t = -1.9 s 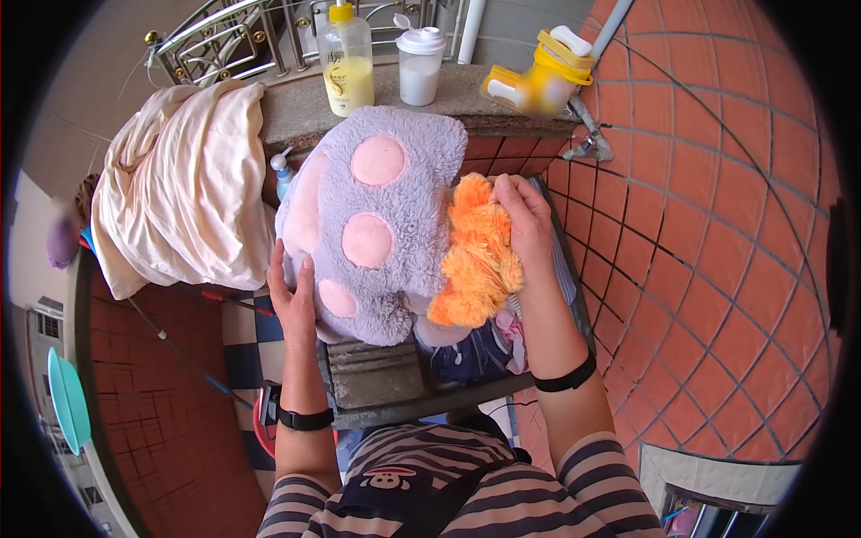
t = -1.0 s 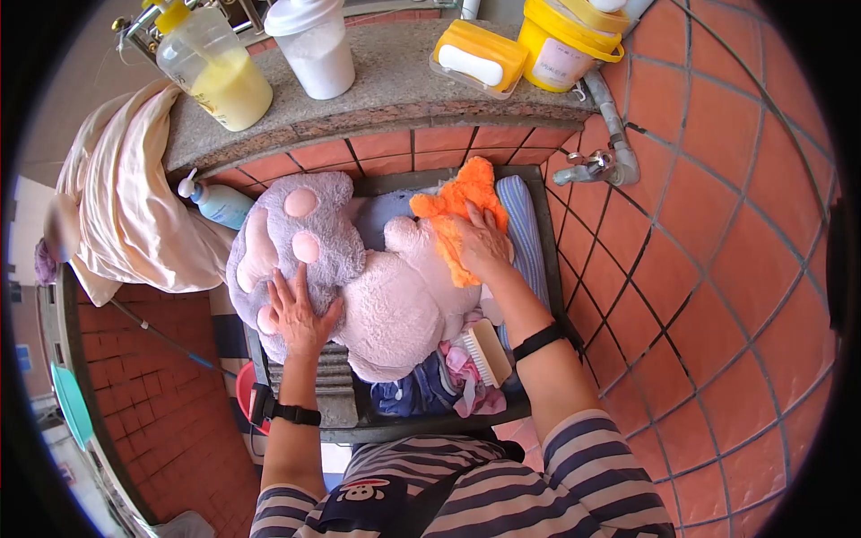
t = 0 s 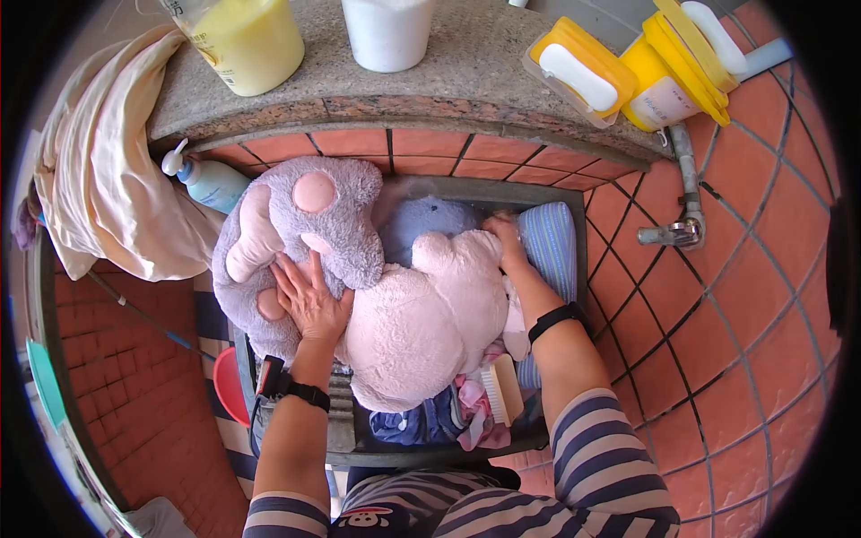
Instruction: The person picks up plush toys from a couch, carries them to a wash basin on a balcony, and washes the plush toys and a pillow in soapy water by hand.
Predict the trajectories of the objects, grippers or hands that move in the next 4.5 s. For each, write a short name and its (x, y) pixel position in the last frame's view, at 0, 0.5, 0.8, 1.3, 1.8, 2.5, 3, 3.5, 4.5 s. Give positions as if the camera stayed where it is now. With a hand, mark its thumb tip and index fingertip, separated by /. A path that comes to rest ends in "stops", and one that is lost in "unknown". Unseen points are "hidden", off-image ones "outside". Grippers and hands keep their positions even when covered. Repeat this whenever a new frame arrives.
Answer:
purple paw-shaped plush pillow: (299, 242) (300, 243) (299, 243) (300, 245) (301, 261) stops
small orange plush toy: (519, 293) (526, 331) (455, 356) (490, 290) (485, 254) (510, 344) (488, 280) stops
pale pink plush animal: (424, 320) (424, 320) (424, 320) (424, 320) (437, 317) (442, 320) (449, 298) (446, 288) (434, 405)
left hand: (346, 286)/(310, 243) (348, 288)/(312, 244) (347, 291)/(311, 249) (345, 291)/(311, 254) (443, 330)/(432, 297) (432, 411)/(424, 393) (418, 296)/(412, 282) (414, 278)/(408, 273) (420, 455)/(407, 429)
right hand: (485, 222)/(481, 219) (533, 346)/(536, 340) (439, 357)/(479, 317) (466, 259)/(479, 263) (483, 236)/(488, 242) (484, 376)/(510, 349) (431, 290)/(450, 272) (444, 249)/(451, 260) (415, 448)/(435, 425)

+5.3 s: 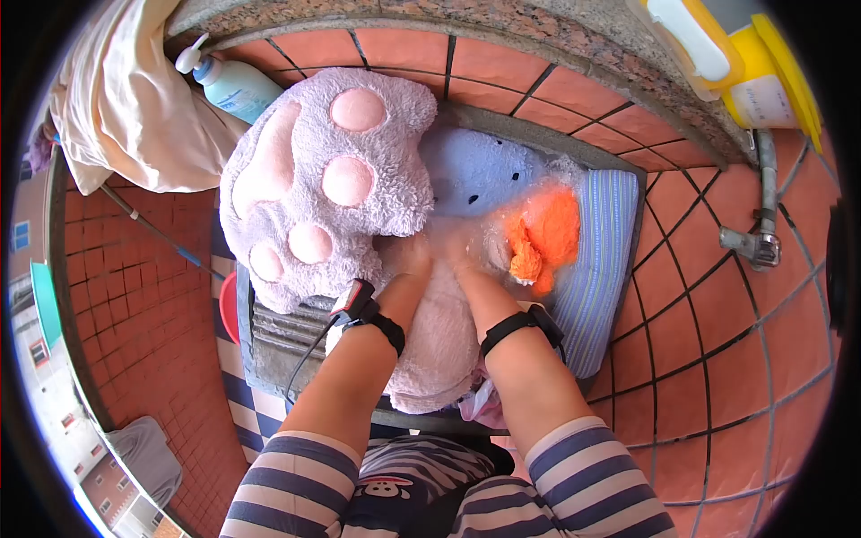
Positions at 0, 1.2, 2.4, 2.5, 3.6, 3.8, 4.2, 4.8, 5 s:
pale pink plush animal: (437, 323) (406, 360) (448, 315) (447, 340) (444, 344) (449, 320) (447, 312) (452, 339) (459, 360)
left hand: (420, 217)/(406, 216) (397, 389)/(397, 365) (438, 248)/(435, 265) (462, 301)/(442, 322) (454, 355)/(453, 331) (449, 313)/(446, 300) (453, 247)/(443, 248) (473, 295)/(459, 311) (426, 361)/(413, 384)
right hand: (443, 222)/(453, 220) (414, 389)/(447, 354) (508, 230)/(504, 238) (527, 245)/(511, 258) (460, 362)/(492, 347) (464, 316)/(477, 317) (473, 249)/(482, 242) (521, 239)/(504, 241) (555, 301)/(530, 273)

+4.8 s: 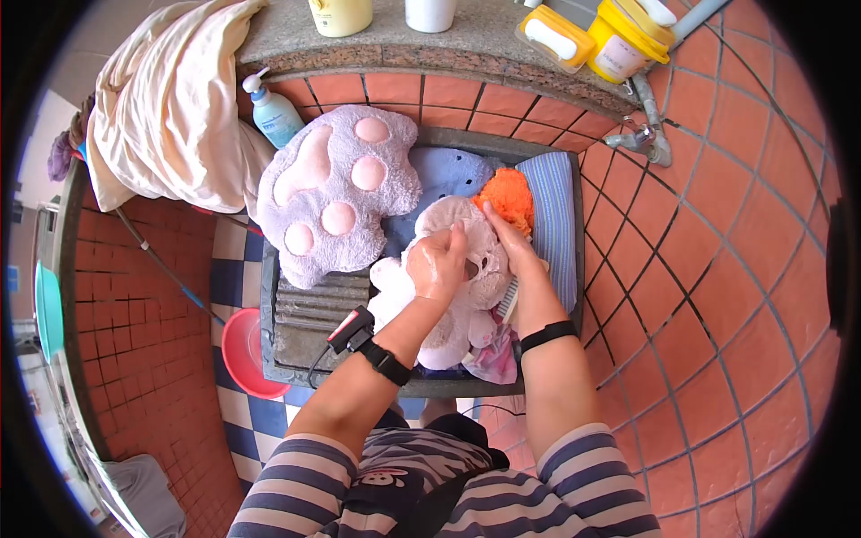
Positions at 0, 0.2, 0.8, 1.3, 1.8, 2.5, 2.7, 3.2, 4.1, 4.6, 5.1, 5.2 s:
pale pink plush animal: (451, 280) (459, 247) (427, 266) (437, 268) (440, 262) (424, 289) (432, 298) (452, 329) (447, 300) (436, 313) (363, 311) (353, 323)
left hand: (459, 223)/(452, 245) (437, 240)/(430, 272) (424, 295)/(423, 284) (418, 247)/(411, 249) (424, 238)/(418, 248) (454, 360)/(447, 349) (399, 354)/(380, 329) (455, 363)/(452, 356) (431, 226)/(430, 237) (371, 257)/(382, 279) (315, 318)/(295, 299) (311, 343)/(293, 329)
right hand: (486, 198)/(476, 216) (506, 189)/(493, 201) (431, 299)/(441, 280) (432, 254)/(436, 255) (447, 202)/(443, 211) (419, 234)/(425, 226) (461, 304)/(472, 270) (461, 356)/(475, 326) (450, 224)/(460, 238) (471, 327)/(477, 298) (315, 303)/(317, 275) (311, 339)/(316, 312)

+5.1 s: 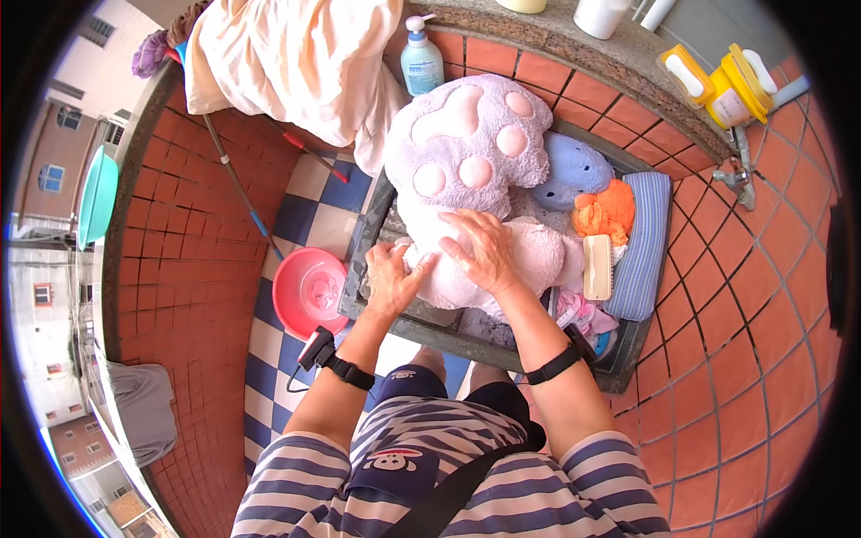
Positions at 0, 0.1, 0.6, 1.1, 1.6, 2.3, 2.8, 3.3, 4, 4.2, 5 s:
purple paw-shaped plush pillow: (465, 145) (465, 145) (465, 145) (465, 141) (576, 189) (557, 208) (559, 221) (563, 200) (537, 221) (541, 206) (538, 208)
pale pink plush animal: (484, 262) (476, 270) (478, 249) (462, 266) (474, 273) (479, 258) (482, 256) (482, 271) (452, 272) (474, 272) (479, 250)
left hand: (429, 259)/(408, 237) (420, 282)/(402, 265) (433, 228)/(426, 216) (425, 244)/(421, 240) (420, 244)/(417, 240) (421, 238)/(418, 240) (420, 239)/(418, 242) (417, 242)/(416, 244) (415, 242)/(411, 250) (415, 241)/(412, 249) (419, 238)/(421, 243)
right hand: (445, 241)/(453, 215) (434, 274)/(445, 249) (446, 222)/(461, 200) (459, 143)/(489, 98) (591, 189)/(611, 156) (521, 194)/(529, 207) (517, 207)/(525, 210) (586, 167)/(611, 151) (515, 287)/(525, 269) (515, 235)/(530, 237) (500, 200)/(504, 184)

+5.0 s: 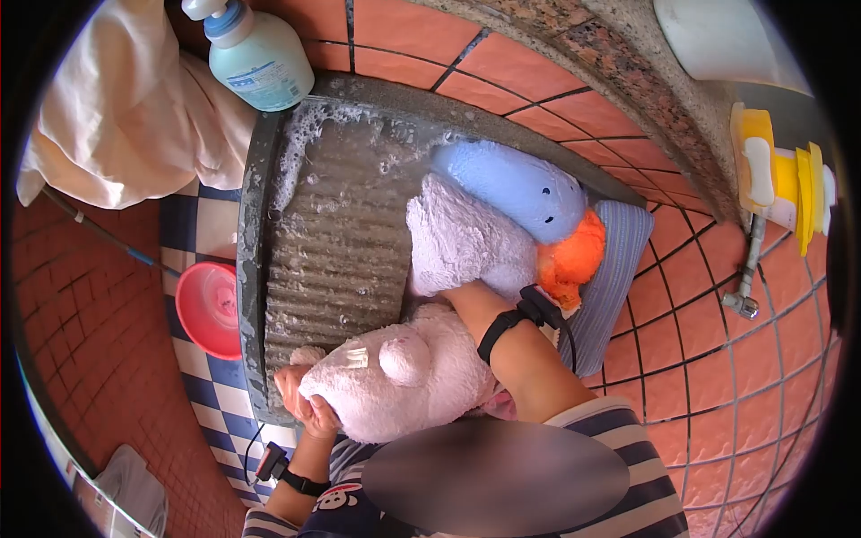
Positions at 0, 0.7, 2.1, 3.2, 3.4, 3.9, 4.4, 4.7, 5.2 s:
purple paw-shaped plush pillow: (468, 245) (470, 257) (487, 251) (486, 262) (482, 270) stops
pale pink plush animal: (397, 377) (402, 400) (402, 399) (405, 401) (390, 425) (379, 364) (378, 370) (356, 402) (372, 414)
left hand: (317, 390)/(320, 370) (316, 392)/(315, 373) (316, 383)/(312, 380) (313, 376)/(312, 382) (321, 400)/(302, 366) (358, 281)/(355, 269) (222, 388)/(287, 361) (235, 404)/(246, 352) (301, 429)/(298, 399)
right hand: (415, 245)/(420, 213) (456, 270)/(472, 252) (472, 304)/(486, 282) (428, 322)/(425, 287) (347, 400)/(353, 360) (380, 264)/(393, 266) (389, 298)/(394, 294) (357, 393)/(385, 373) (362, 463)/(390, 439)

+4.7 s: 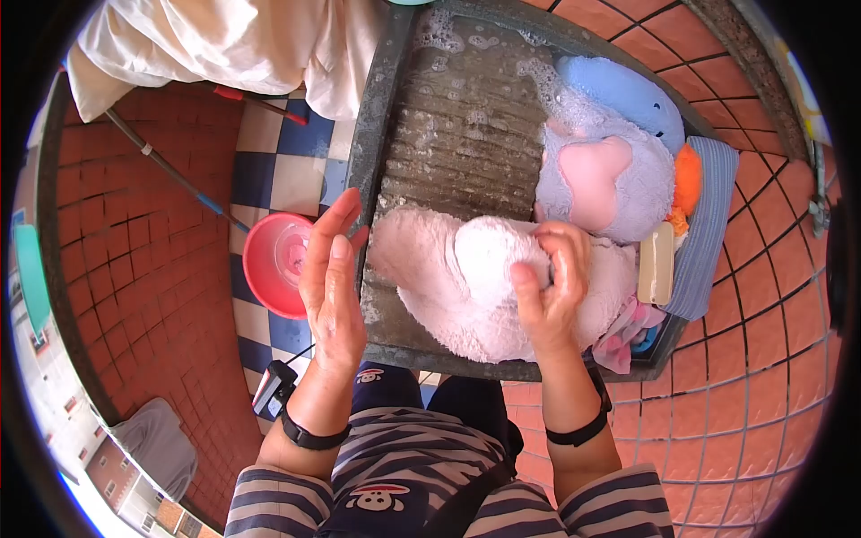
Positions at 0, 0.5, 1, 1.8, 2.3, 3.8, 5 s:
pale pink plush animal: (498, 282) (506, 314) (510, 312) (518, 330) (527, 338) (531, 325) (508, 229)
left hand: (341, 248)/(368, 193) (412, 327)/(413, 289) (429, 291)/(425, 290) (452, 369)/(448, 354) (534, 63)/outside (457, 339)/(457, 322) (466, 120)/(461, 112)
right hand: (508, 259)/(534, 247) (486, 382)/(525, 349) (487, 380)/(524, 346) (514, 345)/(545, 323) (523, 348)/(545, 331) (459, 344)/(472, 331) (486, 122)/(495, 125)

